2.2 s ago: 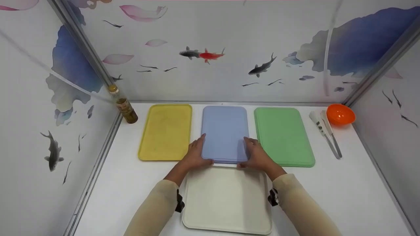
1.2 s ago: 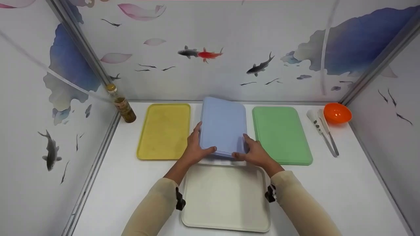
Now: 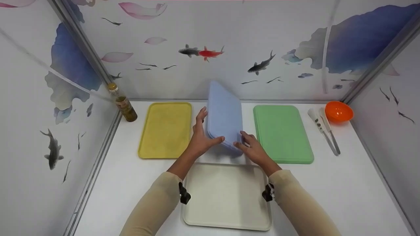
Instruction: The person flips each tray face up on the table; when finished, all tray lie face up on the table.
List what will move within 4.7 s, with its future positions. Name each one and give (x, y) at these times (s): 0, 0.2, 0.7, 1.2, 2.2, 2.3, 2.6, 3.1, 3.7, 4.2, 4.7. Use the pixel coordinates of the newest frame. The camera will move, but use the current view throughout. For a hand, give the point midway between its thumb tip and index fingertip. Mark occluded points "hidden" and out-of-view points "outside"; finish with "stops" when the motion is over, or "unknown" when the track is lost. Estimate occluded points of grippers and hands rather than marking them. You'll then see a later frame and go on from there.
blue tray: (225, 117) (226, 115) (227, 114) (228, 113) (231, 111) (232, 111) (234, 111) (236, 111) (239, 111) (241, 110) (234, 114)
left hand: (218, 124) (220, 123) (227, 123) (232, 123) (230, 113) (231, 112) (230, 111) (232, 121) (241, 131) (240, 130) (228, 130)
right hand: (241, 138) (241, 137) (239, 135) (239, 135) (232, 111) (232, 111) (233, 113) (237, 114) (245, 112) (251, 112) (251, 115)

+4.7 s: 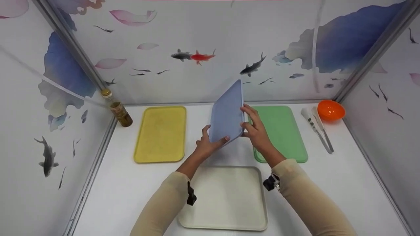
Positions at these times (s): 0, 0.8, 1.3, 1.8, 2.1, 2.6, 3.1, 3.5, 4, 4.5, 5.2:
blue tray: (227, 115) (218, 120) (217, 122) (217, 129) stops
left hand: (222, 131) (215, 137) (213, 145) (211, 149) stops
right hand: (243, 116) (229, 135) (230, 143) (231, 148) (231, 149) (230, 150) stops

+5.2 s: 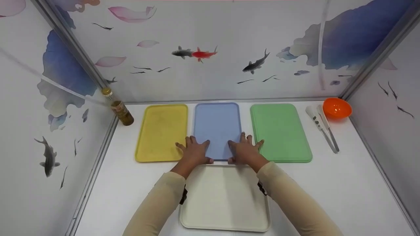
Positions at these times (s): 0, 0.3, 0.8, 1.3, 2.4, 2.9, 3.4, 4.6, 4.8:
green tray: (280, 132) (280, 132) (280, 132) (280, 132) (279, 132) (278, 132) (279, 131) (275, 122) (275, 121)
left hand: (215, 151) (214, 151) (216, 145) (242, 140) (272, 151) (275, 153) (274, 149) (273, 139) (274, 137)
right hand: (231, 152) (231, 152) (244, 148) (274, 146) (296, 148) (298, 148) (299, 147) (295, 138) (294, 137)

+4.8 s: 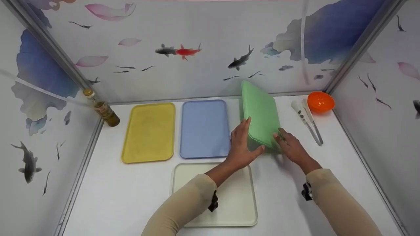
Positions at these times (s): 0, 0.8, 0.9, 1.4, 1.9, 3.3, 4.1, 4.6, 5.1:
green tray: (261, 116) (262, 112) (262, 111) (260, 110) (260, 108) (265, 108) (269, 107) (271, 108) (261, 105)
left hand: (259, 133) (266, 129) (267, 129) (272, 129) (276, 129) (267, 122) (273, 130) (273, 129) (260, 128)
right hand: (280, 132) (275, 131) (275, 131) (270, 129) (269, 126) (271, 111) (280, 110) (292, 111) (288, 112)

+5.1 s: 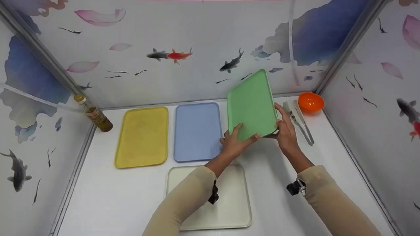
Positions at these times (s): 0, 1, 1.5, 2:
green tray: (252, 107) (245, 115) (250, 125) (251, 127)
left hand: (252, 130) (245, 140) (249, 148) (248, 148)
right hand: (279, 113) (260, 135) (264, 143) (265, 144)

